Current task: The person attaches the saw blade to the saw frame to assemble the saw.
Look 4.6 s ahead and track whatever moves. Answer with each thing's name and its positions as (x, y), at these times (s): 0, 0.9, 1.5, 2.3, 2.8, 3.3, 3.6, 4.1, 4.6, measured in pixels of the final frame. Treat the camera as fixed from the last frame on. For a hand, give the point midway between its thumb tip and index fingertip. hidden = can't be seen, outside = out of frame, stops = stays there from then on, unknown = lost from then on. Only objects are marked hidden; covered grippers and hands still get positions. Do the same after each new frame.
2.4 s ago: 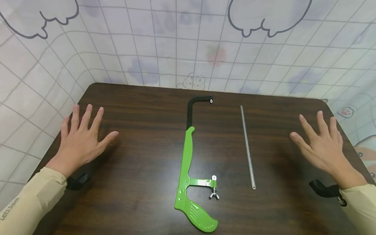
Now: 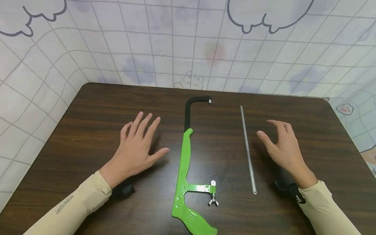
left hand: (164, 134) (185, 146) (197, 161) (207, 173) (209, 177) (210, 179) (210, 179) (210, 182) (208, 186)
right hand: (260, 126) (250, 137) (245, 142) (245, 145) (249, 147) (252, 149) (253, 149) (251, 149) (250, 151)

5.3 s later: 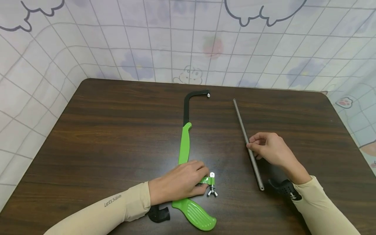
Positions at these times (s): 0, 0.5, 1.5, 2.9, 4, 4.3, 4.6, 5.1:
thin silver saw blade: (247, 142) (242, 138) (224, 129) (215, 134) (211, 134) stops
right hand: (245, 143) (240, 140) (223, 131) (213, 134) (210, 136) stops

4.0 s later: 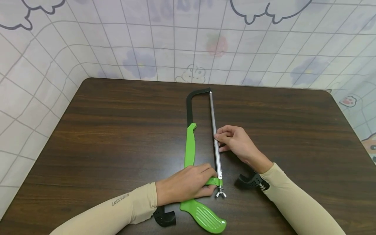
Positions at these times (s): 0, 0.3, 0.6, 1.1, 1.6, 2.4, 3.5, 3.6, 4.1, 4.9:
right hand: (214, 135) (214, 135) (214, 135) (214, 134) (214, 135) (214, 135) (213, 136) (214, 136) (215, 136) (220, 145)

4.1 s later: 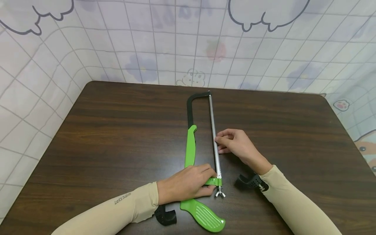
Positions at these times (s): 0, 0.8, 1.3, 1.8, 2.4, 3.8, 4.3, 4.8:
right hand: (215, 137) (219, 145) (222, 150) (224, 154) (221, 163) (226, 187) stops

